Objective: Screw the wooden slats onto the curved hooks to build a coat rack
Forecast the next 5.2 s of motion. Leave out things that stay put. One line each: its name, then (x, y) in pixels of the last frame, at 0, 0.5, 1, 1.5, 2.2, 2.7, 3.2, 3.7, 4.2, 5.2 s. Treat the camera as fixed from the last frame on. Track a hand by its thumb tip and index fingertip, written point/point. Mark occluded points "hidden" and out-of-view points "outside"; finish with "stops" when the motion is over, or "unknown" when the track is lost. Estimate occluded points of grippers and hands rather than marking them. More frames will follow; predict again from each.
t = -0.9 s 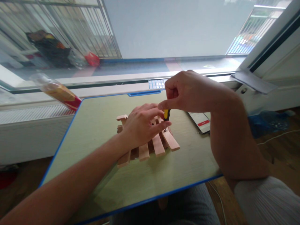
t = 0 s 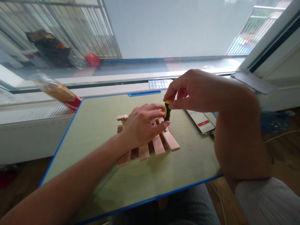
right hand: (173, 105)/(169, 107) (165, 108)/(180, 107) (163, 108)/(174, 106) (172, 109)/(169, 111) (164, 109)/(183, 106) (162, 109)/(181, 107) (174, 111)/(168, 110) (169, 112)/(181, 109) (165, 112)/(185, 108) (171, 113)/(178, 112)

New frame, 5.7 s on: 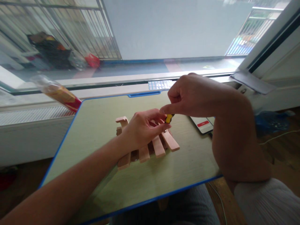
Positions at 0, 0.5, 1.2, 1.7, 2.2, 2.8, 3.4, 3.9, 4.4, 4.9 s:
right hand: (165, 111)/(182, 109) (171, 116)/(165, 109) (168, 112)/(180, 110) (165, 112)/(182, 111) (174, 113)/(167, 114) (174, 112)/(176, 111) (166, 111)/(181, 111) (175, 112)/(169, 114) (174, 113)/(177, 112) (165, 112)/(180, 111)

